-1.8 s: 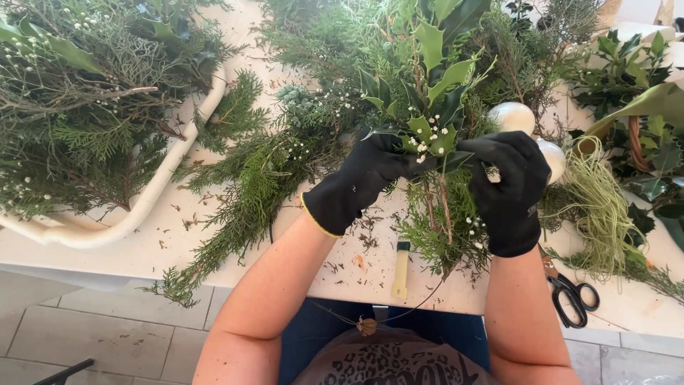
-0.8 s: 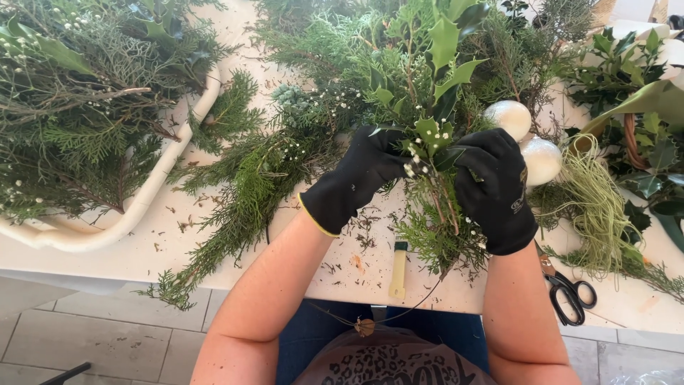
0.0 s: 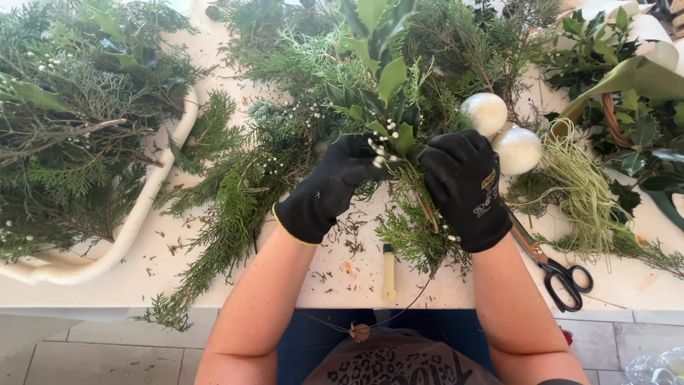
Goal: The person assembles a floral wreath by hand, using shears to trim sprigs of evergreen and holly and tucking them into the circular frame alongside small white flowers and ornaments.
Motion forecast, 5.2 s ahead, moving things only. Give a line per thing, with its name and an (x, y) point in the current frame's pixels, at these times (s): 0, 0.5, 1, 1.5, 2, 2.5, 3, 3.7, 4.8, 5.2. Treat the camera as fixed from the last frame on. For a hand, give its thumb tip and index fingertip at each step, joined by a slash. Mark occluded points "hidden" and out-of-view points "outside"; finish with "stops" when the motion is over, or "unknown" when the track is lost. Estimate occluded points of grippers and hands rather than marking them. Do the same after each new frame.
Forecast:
bunch of holly, evergreen and white flowers: (379, 102) (372, 96) (357, 99) (356, 100) (348, 106) (352, 108) (350, 106) (358, 105) (317, 115) (314, 113)
left hand: (395, 163)/(399, 138) (400, 153)/(391, 142) (330, 142)/(351, 140) (342, 142)/(362, 141) (350, 137)/(367, 135) (356, 132)/(372, 131) (360, 128)/(374, 127) (406, 164)/(401, 135) (369, 162)/(381, 139) (377, 150)/(389, 135)
right hand: (429, 160)/(425, 162) (436, 185)/(416, 153) (417, 155)/(407, 152) (400, 165)/(405, 149) (401, 167)/(407, 146) (408, 167)/(409, 146) (411, 165)/(400, 146) (423, 164)/(421, 146) (389, 165)/(406, 180) (389, 170)/(401, 165)

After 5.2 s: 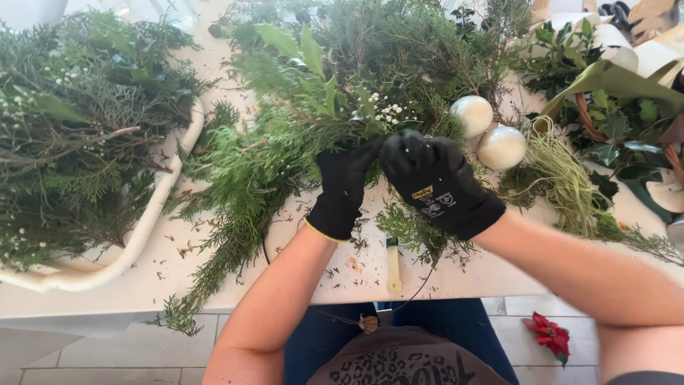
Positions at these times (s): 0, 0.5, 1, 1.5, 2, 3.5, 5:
bunch of holly, evergreen and white flowers: (318, 115) (333, 116) (335, 109) (348, 108) (335, 106) (335, 106) (354, 119)
left hand: (376, 149)/(388, 134) (375, 157)/(391, 135) (399, 140)/(400, 132) (407, 151)/(403, 133) (380, 147)/(385, 144) (375, 159)/(383, 144) (383, 163)/(395, 166)
right hand: (391, 163)/(403, 158) (412, 147)/(407, 138) (404, 138)/(409, 131) (417, 143)/(403, 151) (405, 138)/(397, 135) (391, 162)/(397, 129) (409, 172)/(409, 165)

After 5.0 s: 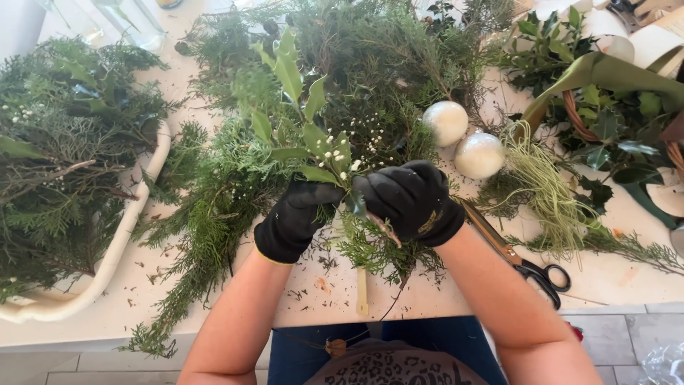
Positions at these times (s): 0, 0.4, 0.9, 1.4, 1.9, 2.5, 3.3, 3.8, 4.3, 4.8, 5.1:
bunch of holly, evergreen and white flowers: (299, 144) (306, 149) (301, 145) (302, 148) (292, 153) (303, 156) (298, 155) (399, 276) (414, 274) (437, 253) (448, 246)
left hand: (329, 190)/(347, 190) (345, 191)/(360, 189) (341, 195)/(353, 198) (342, 206)/(345, 199) (339, 182)/(352, 168) (343, 194)/(352, 201) (321, 238)/(339, 234) (355, 301)/(365, 292) (369, 300)/(369, 289) (399, 304)/(384, 298) (398, 308)/(401, 290)
right hand: (363, 195)/(363, 188) (379, 184)/(380, 175) (373, 201)/(371, 188) (367, 201)/(373, 196) (363, 201)/(363, 178) (371, 198)/(364, 206) (464, 320)/(459, 307) (432, 345)/(413, 318) (436, 361)/(435, 324) (440, 313)/(442, 278) (455, 292)/(452, 263)

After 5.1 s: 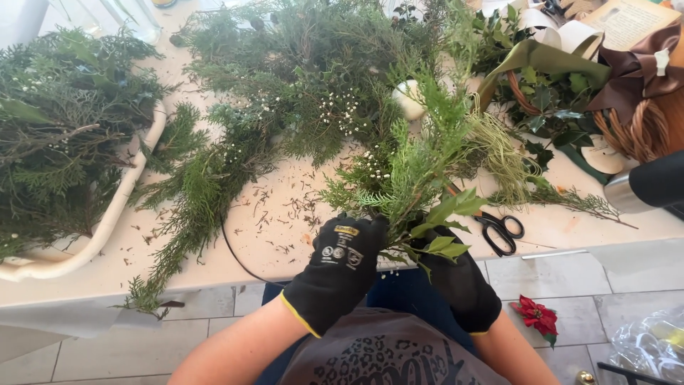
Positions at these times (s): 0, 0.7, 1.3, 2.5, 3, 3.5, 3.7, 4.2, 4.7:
bunch of holly, evergreen and white flowers: (417, 198) (393, 201) (389, 212) (410, 225) (407, 219) (410, 161) (408, 156) (409, 170) (410, 176)
bright green evergreen sprig: hidden hidden hidden hidden (456, 177) (539, 71) (534, 149) (481, 146) (459, 130)
left hand: (374, 244)/(377, 231) (365, 246)/(369, 223) (365, 245)/(375, 217) (393, 258)/(395, 227) (396, 250)/(392, 224) (415, 191)/(408, 193) (415, 193)/(405, 176) (416, 200)/(405, 186) (411, 203)/(402, 187)
right hand: (426, 243)/(424, 221) (425, 261)/(420, 218) (434, 267)/(451, 211) (484, 223)/(484, 186) (505, 174)/(488, 150) (513, 115)/(562, 69) (491, 171)/(531, 119) (462, 185)/(489, 148) (447, 170)/(458, 126)

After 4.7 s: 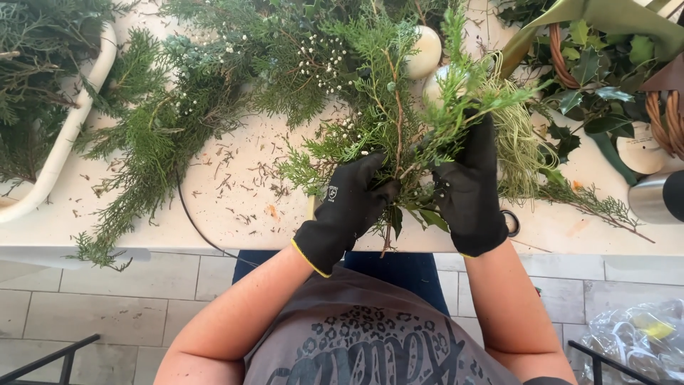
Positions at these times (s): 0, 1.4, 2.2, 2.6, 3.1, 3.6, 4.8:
bunch of holly, evergreen and white flowers: (398, 152) (400, 160) (401, 156) (411, 162) (400, 166) stops
bright green evergreen sprig: (457, 109) (479, 150) (471, 135) (468, 139) (462, 162) (456, 173) (446, 149)
left hand: (393, 185)/(386, 164) (389, 200)/(387, 160) (394, 201)/(384, 157) (410, 236)/(394, 157) (382, 226)/(368, 171) (388, 231)/(373, 189) (388, 227)/(375, 202)
right hand: (434, 158)/(457, 104) (431, 154)/(428, 125) (425, 177)/(424, 154) (419, 188)/(408, 160) (425, 180)/(402, 171) (423, 186)/(404, 174) (427, 184)/(404, 177)

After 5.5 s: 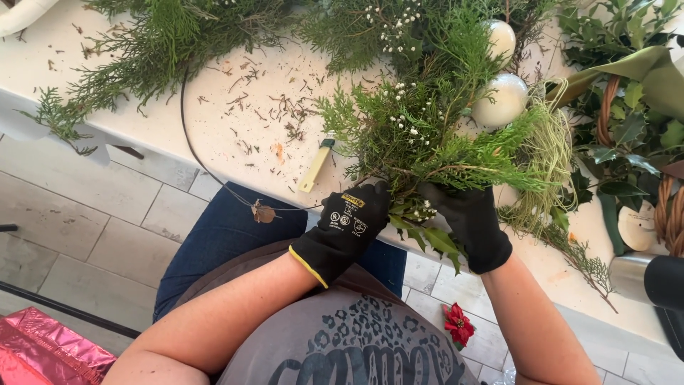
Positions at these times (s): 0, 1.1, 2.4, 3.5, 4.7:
bright green evergreen sprig: (483, 160) (472, 160) (494, 169) (551, 137) (488, 149)
left hand: (381, 209)/(381, 179) (383, 206)/(381, 185) (390, 220)/(379, 209) (387, 216)/(382, 177) (390, 210)/(398, 182)
right hand: (424, 188)/(427, 166) (423, 195)/(418, 186) (435, 200)/(429, 186) (500, 189)/(515, 185) (414, 210)/(426, 201)

